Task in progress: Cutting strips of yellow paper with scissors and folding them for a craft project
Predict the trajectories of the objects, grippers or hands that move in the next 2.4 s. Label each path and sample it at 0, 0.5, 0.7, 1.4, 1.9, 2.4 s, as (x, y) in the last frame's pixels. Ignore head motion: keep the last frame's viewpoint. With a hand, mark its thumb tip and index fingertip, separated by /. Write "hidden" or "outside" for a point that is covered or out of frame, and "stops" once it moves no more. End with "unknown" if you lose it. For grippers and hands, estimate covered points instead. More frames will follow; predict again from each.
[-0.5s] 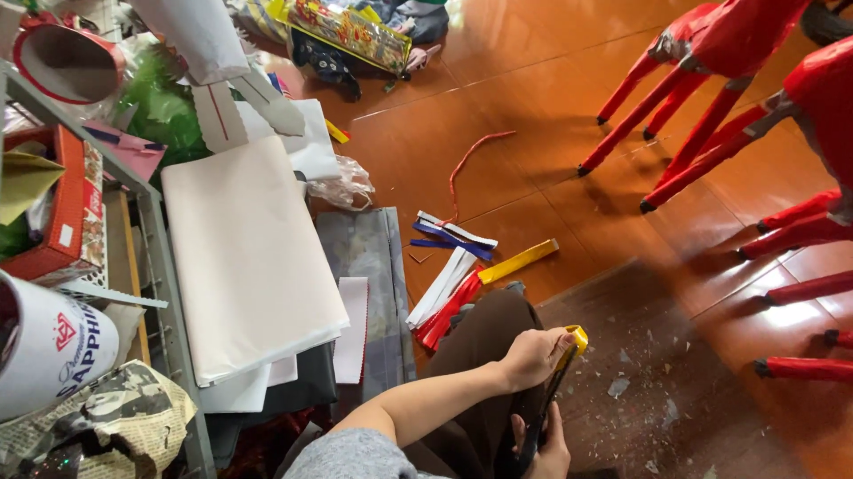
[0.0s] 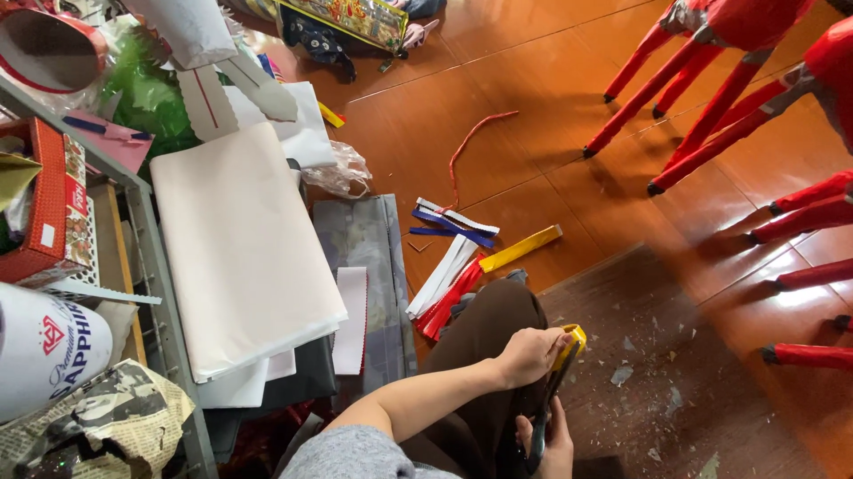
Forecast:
yellow paper strip: (572, 341) (574, 340) (552, 337) (530, 330) (526, 330) (521, 331)
black scissors: (542, 418) (542, 419) (521, 426) (487, 408) (483, 407) (475, 412)
left hand: (570, 338)/(563, 350) (574, 337)/(558, 352) (548, 336)/(539, 349) (499, 334)/(485, 352) (499, 331)/(481, 353) (526, 322)/(514, 319)
right hand: (522, 419)/(551, 397) (521, 419)/(550, 396) (503, 418)/(517, 398) (458, 416)/(479, 396) (460, 413)/(484, 399) (457, 423)/(478, 403)

